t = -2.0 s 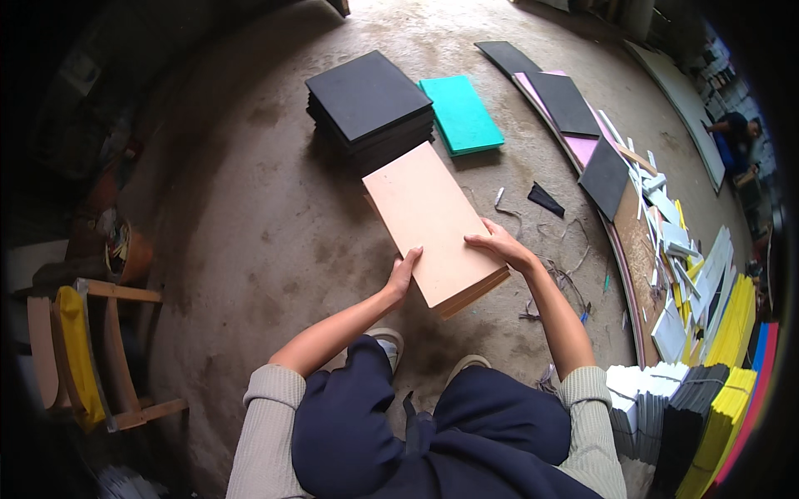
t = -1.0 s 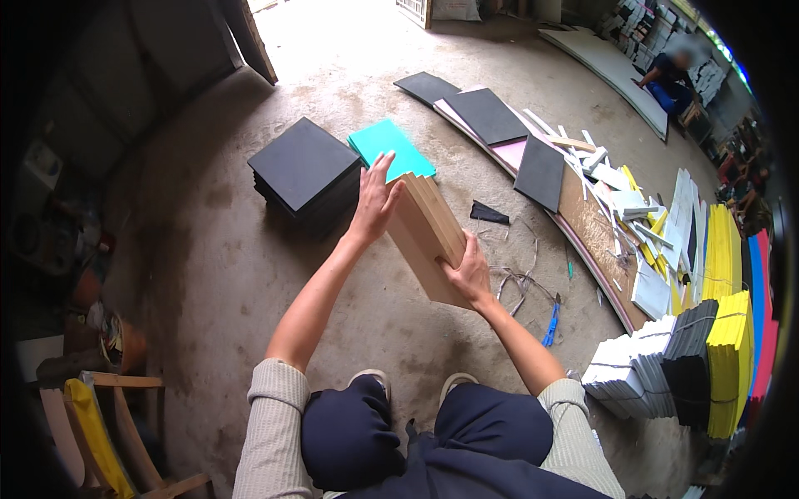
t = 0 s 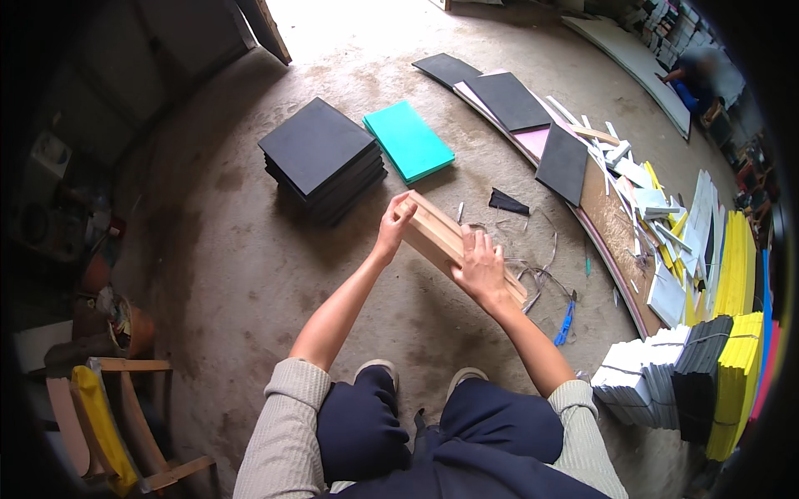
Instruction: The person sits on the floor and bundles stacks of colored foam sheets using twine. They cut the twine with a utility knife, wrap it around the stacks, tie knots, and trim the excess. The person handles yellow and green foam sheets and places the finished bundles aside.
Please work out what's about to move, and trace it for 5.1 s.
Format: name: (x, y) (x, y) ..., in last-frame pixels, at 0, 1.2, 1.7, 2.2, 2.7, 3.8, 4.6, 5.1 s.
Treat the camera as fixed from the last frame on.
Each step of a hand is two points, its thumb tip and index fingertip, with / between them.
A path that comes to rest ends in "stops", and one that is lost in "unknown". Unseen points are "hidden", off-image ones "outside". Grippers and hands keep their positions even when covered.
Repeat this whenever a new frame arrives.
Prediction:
stack of peach foam sheets: (457, 249) (428, 273) (428, 273) (428, 273) (428, 273) (430, 273) (439, 223) (445, 236)
stack of green foam sheets: (408, 141) (408, 141) (404, 138) (432, 133) (417, 225) (428, 260) (421, 261) (429, 263)
left hand: (415, 206)/(412, 194) (422, 229)/(402, 205) (415, 225)/(396, 207) (405, 216)/(389, 201) (349, 234)/(338, 224) (419, 267)/(398, 270) (403, 277)/(373, 265) (384, 216)/(385, 206)
right hand: (451, 268)/(467, 227) (444, 165)/(464, 155) (426, 165)/(442, 165) (465, 176)/(488, 162) (460, 273)/(476, 244) (451, 256)/(455, 247) (440, 276)/(469, 227) (447, 287)/(471, 232)

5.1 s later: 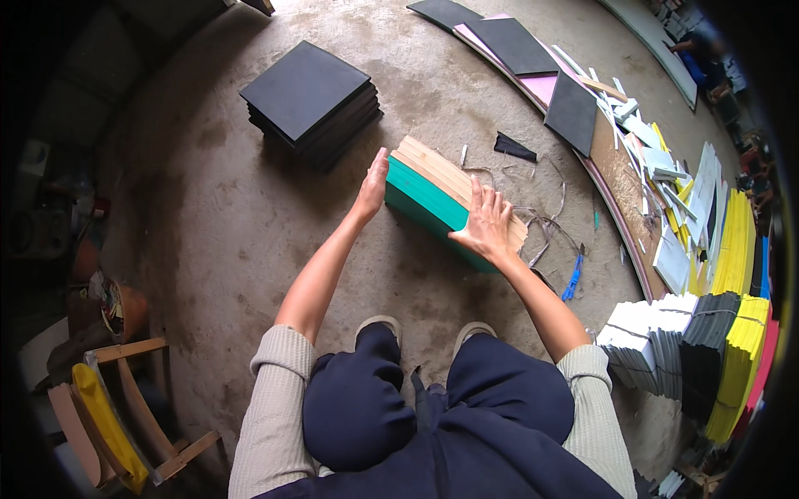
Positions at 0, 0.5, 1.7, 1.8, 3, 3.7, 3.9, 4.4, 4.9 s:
stack of peach foam sheets: (449, 181) (460, 159) (443, 193) (444, 192) (439, 210) stops
stack of green foam sheets: (434, 210) (419, 195) (432, 219) (433, 218) (393, 204) stops
length of grey twine: (539, 222) (539, 222) (539, 222) (539, 222) (539, 222) (529, 219) (538, 219) (573, 237) (596, 243)
left hand: (383, 159)/(383, 149) (446, 138)/(447, 103) (379, 180)/(378, 161) (379, 178)/(378, 160) (444, 198)/(443, 167) (507, 215)/(508, 207) (519, 212)/(513, 206) (481, 157)/(471, 149) (573, 223)/(560, 222)
right hand: (452, 236)/(479, 176) (436, 231)/(485, 181) (451, 246)/(457, 180) (452, 245)/(457, 179) (515, 264)/(515, 257) (522, 235)/(529, 214) (543, 233)/(539, 235) (625, 302)/(619, 309) (614, 267)/(607, 274)

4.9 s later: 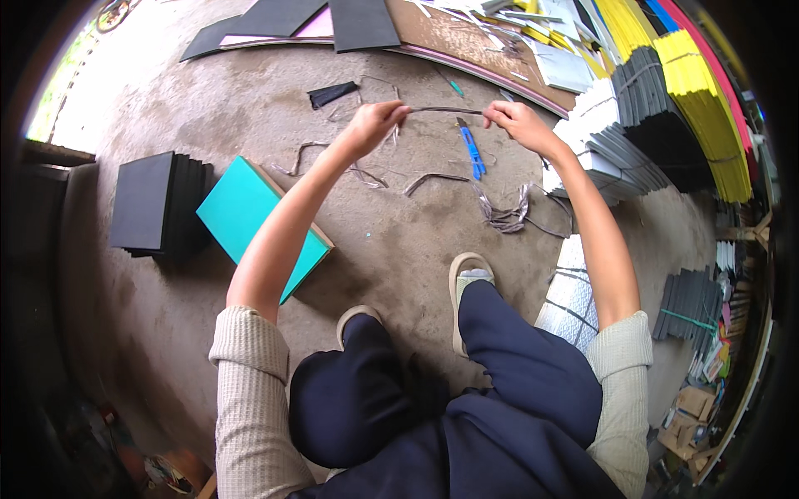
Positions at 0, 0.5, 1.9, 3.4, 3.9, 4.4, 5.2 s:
length of grey twine: (439, 110) (334, 134) (366, 133) (368, 123) (376, 124) (373, 117) (337, 54)
left hand: (407, 111)/(399, 120) (295, 154)/(286, 143) (377, 143)/(377, 130) (375, 133)/(380, 131) (378, 131)/(377, 134) (376, 125)/(370, 132) (340, 54)/(328, 67)
right hand: (484, 115)/(486, 126) (410, 109)/(422, 118) (385, 130)/(391, 132) (387, 124)/(382, 118) (394, 125)/(396, 116) (392, 127)/(396, 119) (348, 70)/(355, 68)

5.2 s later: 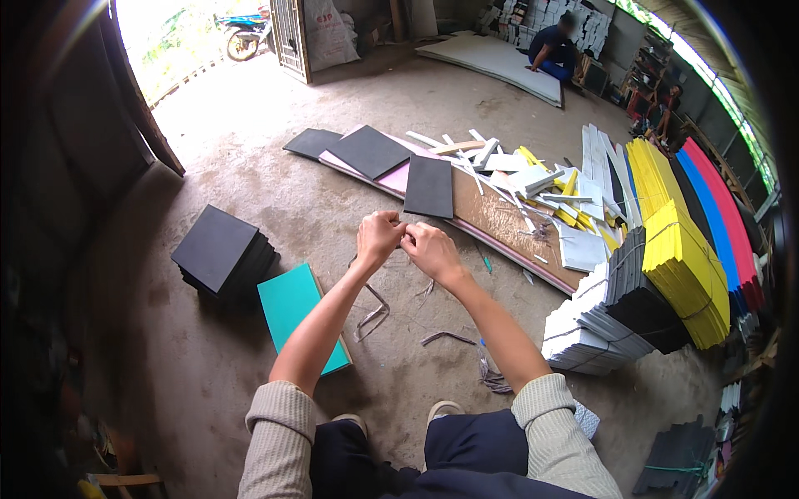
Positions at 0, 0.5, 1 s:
length of grey twine: (402, 233) (412, 248) (430, 221)
left hand: (405, 225)/(394, 230) (404, 236)/(403, 236) (413, 230)/(413, 232)
right hand: (407, 241)/(412, 239) (411, 258)/(417, 264) (473, 210)/(465, 215)

